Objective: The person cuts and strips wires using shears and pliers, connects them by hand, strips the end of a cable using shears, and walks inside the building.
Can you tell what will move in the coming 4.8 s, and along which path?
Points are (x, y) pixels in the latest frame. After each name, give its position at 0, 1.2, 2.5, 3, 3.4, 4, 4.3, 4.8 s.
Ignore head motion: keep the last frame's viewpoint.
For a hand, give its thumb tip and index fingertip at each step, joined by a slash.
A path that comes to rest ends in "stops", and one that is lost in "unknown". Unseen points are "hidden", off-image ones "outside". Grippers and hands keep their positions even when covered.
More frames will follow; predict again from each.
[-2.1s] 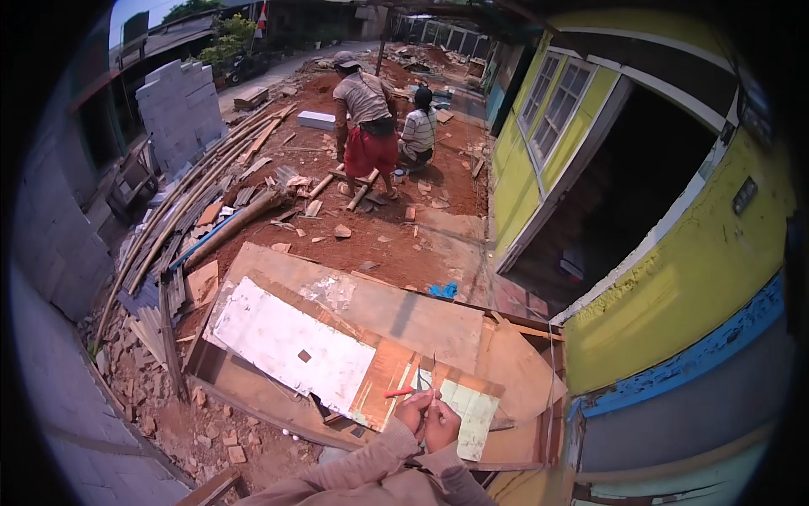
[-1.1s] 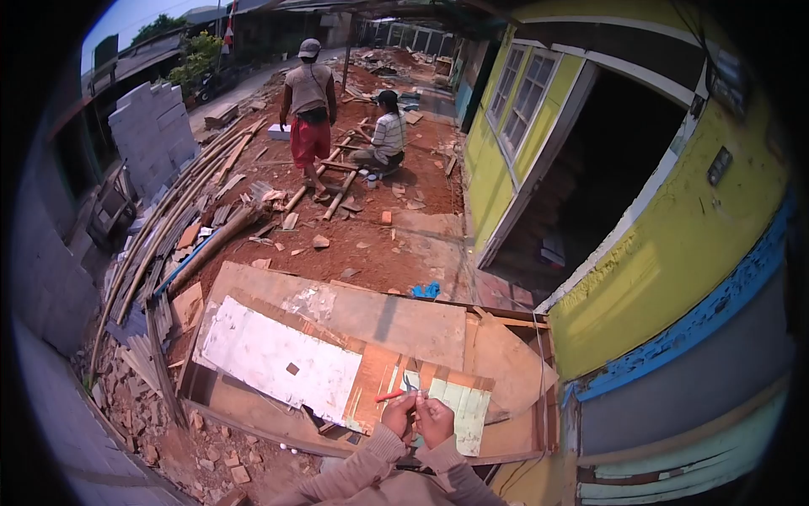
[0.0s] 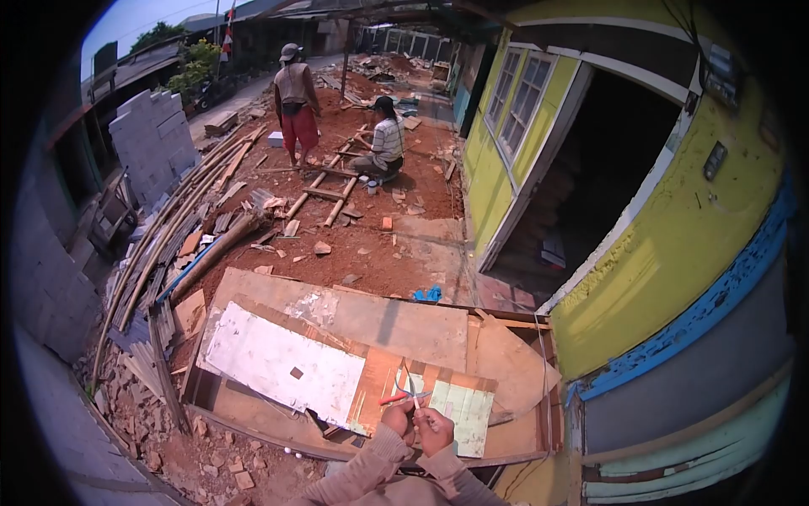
white cable with blue and black wires: (416, 404) (429, 401) (436, 386) (438, 387) (428, 404) (437, 393) (432, 407) (430, 419)
left hand: (410, 399)/(419, 401) (423, 403)/(432, 409) (432, 382)/(443, 383) (431, 382)/(441, 383) (437, 388)/(442, 397) (432, 391)/(441, 391) (426, 403)/(436, 408) (423, 416)/(432, 409)
right hand: (417, 412)/(415, 412) (438, 418)/(429, 425) (437, 393)/(434, 396) (449, 394)/(444, 398) (441, 409)/(431, 421) (436, 400)/(433, 404) (438, 408)/(443, 396) (433, 424)/(433, 416)

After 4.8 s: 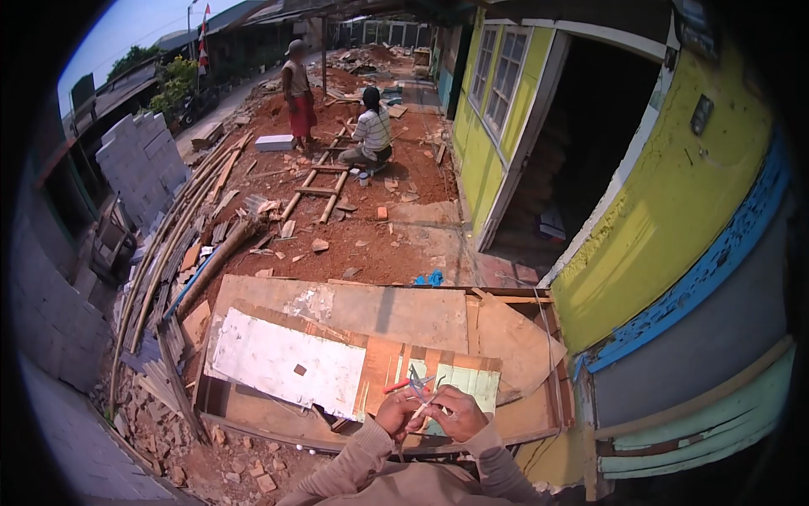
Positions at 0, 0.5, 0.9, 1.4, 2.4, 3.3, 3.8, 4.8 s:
white cable with blue and black wires: (426, 404) (436, 405) (442, 397) (444, 391) (459, 392) (456, 375) (444, 370) (400, 362)
left hand: (420, 401)/(429, 393) (429, 406)/(433, 414) (440, 397)/(442, 395) (442, 390)/(446, 388) (456, 397)/(458, 387) (464, 370)/(459, 379) (447, 353)/(444, 362) (397, 344)/(403, 354)
right hand: (427, 408)/(427, 400) (439, 404)/(441, 404) (445, 396)/(447, 399) (447, 389)/(448, 395) (460, 390)/(458, 393) (452, 391)/(461, 391) (443, 386)/(452, 386) (430, 386)/(434, 392)

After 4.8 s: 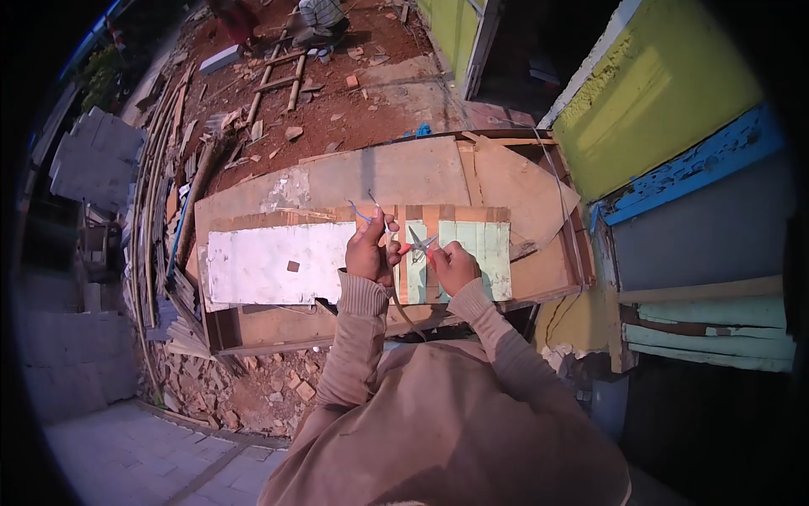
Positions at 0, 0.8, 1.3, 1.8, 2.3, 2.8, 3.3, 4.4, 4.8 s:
white cable with blue and black wires: (384, 230) (353, 251) (324, 245) (345, 249) (328, 249) (305, 252) (291, 248) (309, 241) (301, 241)
red-handled shears: (421, 247) (407, 246) (408, 237) (366, 292) (348, 308) (325, 306) (306, 308) (319, 281) (296, 282)
left hand: (376, 209)/(387, 219) (358, 245)/(345, 227) (334, 250)/(328, 230) (348, 262)/(353, 235) (326, 262)/(331, 246) (307, 260)/(309, 238) (281, 252)/(284, 259) (303, 250)/(304, 247) (291, 242)/(293, 238)
right hand: (430, 250)/(437, 257) (385, 258)/(433, 245) (397, 251)/(400, 247) (364, 330)/(376, 281) (335, 344)/(347, 303) (307, 329)/(325, 320) (298, 327)/(287, 317) (288, 310)/(305, 313) (281, 297)/(281, 304)

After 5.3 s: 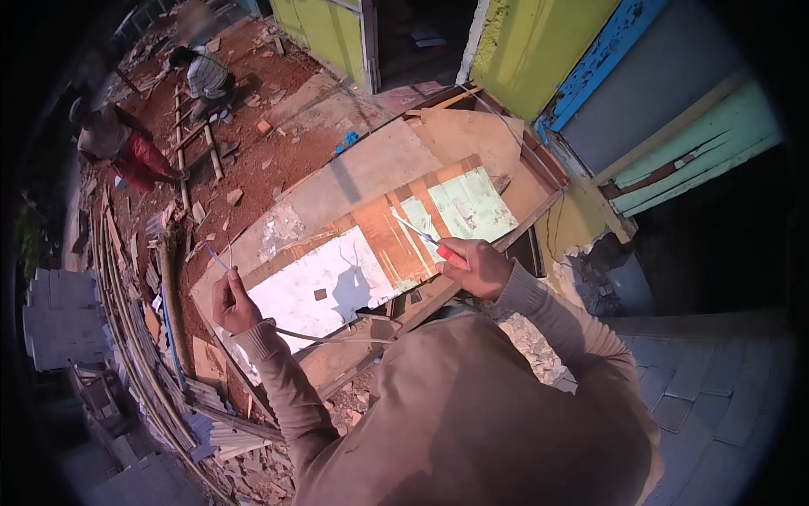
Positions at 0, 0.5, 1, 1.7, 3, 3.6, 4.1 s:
white cable with blue and black wires: (231, 273) (334, 266) (335, 268) (303, 362) (328, 327) (327, 357) (338, 360)
red-handled shears: (434, 244) (406, 247) (382, 257) (374, 234) stops
dark metal pincer pliers: hidden hidden hidden (295, 196) (424, 323) (406, 335) (397, 336)
left hand: (236, 268)/(241, 264) (344, 260)/(341, 250) (345, 251)/(341, 242) (305, 349)/(305, 349) (342, 318)/(342, 317) (340, 347)/(342, 349) (352, 360)/(355, 358)
right hand: (443, 270)/(445, 256) (404, 269)/(406, 271) (386, 279)/(377, 280) (369, 246)/(374, 211) (434, 316)/(438, 315) (439, 347)/(418, 337) (450, 325)/(410, 332)

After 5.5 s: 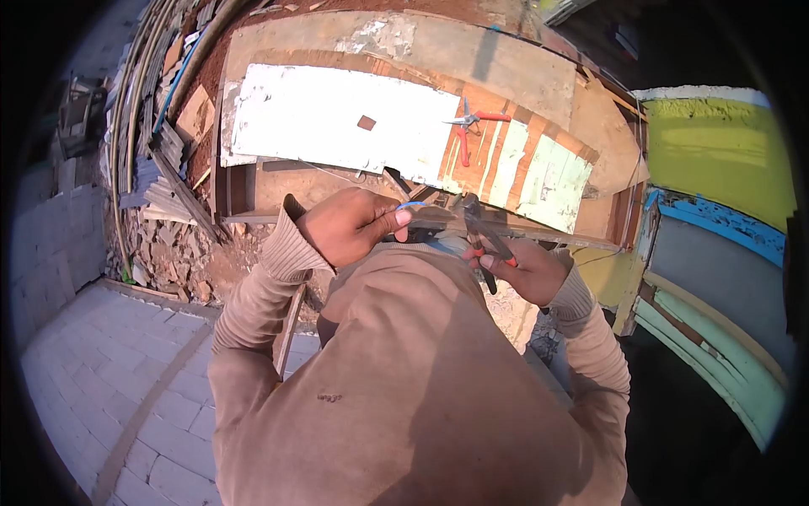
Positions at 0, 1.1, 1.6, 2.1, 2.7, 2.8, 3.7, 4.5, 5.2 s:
white cable with blue and black wires: (401, 210) (416, 233) (396, 211) (431, 245) (430, 258) (432, 255) (436, 265) (409, 357) (398, 379)
dark metal pincer pliers: (483, 239) (490, 242) (517, 232) (487, 250) (479, 257) (483, 256) (488, 270) (472, 349) (473, 369)
left hand: (410, 220)/(394, 238) (414, 243)/(384, 249) (406, 231)/(395, 233) (428, 265)/(414, 258) (423, 273)/(410, 260) (428, 275)/(418, 260) (423, 269)/(426, 266) (396, 363)/(386, 359) (377, 385)/(379, 379)
right hand: (483, 258)/(467, 250) (523, 240)/(532, 229) (504, 229)/(498, 243) (503, 268)/(501, 246) (504, 270)/(508, 252) (503, 268)/(507, 255) (511, 286)/(508, 262) (519, 339)/(517, 329) (517, 356)/(514, 342)

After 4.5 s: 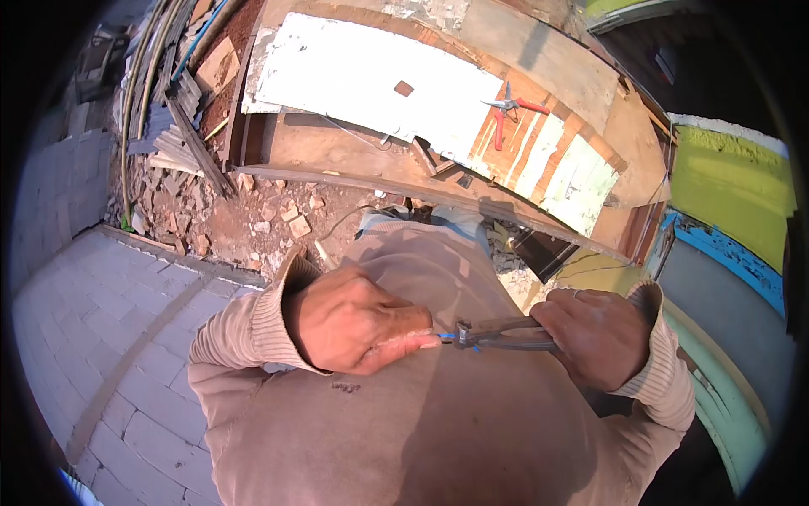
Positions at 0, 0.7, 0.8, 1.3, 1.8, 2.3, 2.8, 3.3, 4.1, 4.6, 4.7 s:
white cable with blue and black wires: (441, 336) (428, 361) (428, 363) (425, 364) (427, 331) (435, 324) (423, 330) (434, 337) (433, 218) stops
dark metal pincer pliers: (512, 335) (513, 356) (515, 358) (511, 353) (514, 318) (504, 314) (509, 323) (524, 328) (526, 217) (513, 210) (515, 211)
left hand: (427, 341)/(414, 336) (404, 365)/(406, 358) (403, 366)/(404, 362) (400, 367)/(405, 361) (400, 338)/(408, 327) (408, 331)/(416, 319) (396, 339)/(402, 324) (407, 355)/(416, 333) (413, 231)/(435, 201) (422, 230)/(400, 239) (422, 228)/(399, 239)
right hand: (552, 332)/(552, 321) (549, 350)/(550, 334) (550, 351)/(551, 335) (554, 349)/(545, 327) (549, 339)/(532, 299) (547, 329)/(532, 297) (562, 334)/(541, 303) (574, 345)/(549, 311) (537, 237)/(534, 205) (550, 220)/(547, 176) (557, 215)/(556, 170)

